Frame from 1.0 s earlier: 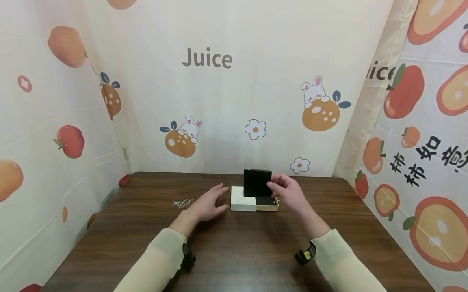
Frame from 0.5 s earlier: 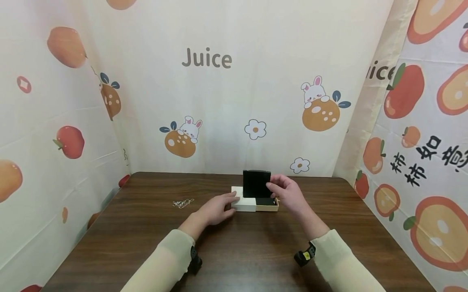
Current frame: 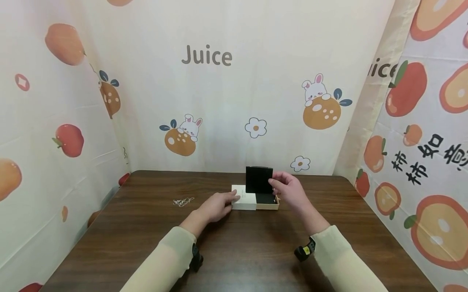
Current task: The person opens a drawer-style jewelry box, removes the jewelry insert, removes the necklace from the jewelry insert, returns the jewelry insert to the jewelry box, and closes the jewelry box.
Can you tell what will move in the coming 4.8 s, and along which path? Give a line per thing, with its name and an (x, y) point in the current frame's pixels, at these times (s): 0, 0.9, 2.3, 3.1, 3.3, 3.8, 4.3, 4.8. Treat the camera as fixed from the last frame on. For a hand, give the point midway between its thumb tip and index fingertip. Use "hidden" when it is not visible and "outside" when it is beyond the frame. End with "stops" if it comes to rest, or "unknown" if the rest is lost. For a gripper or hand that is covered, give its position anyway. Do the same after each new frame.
black square jewelry insert: (259, 179) (264, 180) (266, 192) (265, 195) stops
right hand: (270, 180) (275, 178) (279, 190) (277, 198) (276, 199) (281, 196) (280, 200) (278, 201)

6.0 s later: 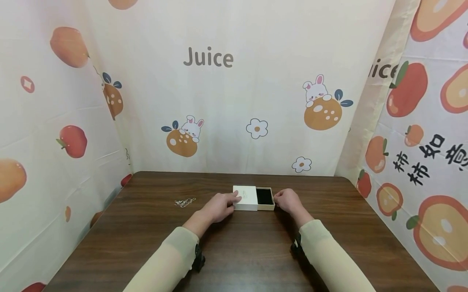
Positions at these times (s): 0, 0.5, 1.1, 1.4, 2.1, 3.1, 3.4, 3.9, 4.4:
right hand: (276, 201) (275, 202) (274, 202) (274, 202) (270, 202) (266, 202) (264, 202) (261, 203) (260, 203)

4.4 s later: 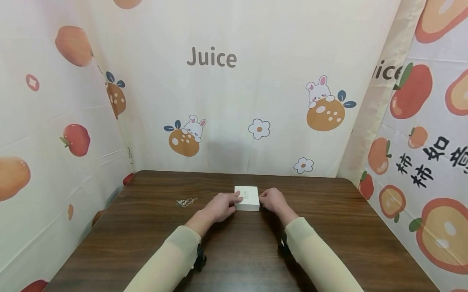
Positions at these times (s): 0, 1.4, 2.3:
white drawer-style jewelry box: (247, 199) (247, 198) (238, 182)
left hand: (239, 204) (249, 206) (248, 195)
right hand: (262, 203) (270, 192) (272, 194)

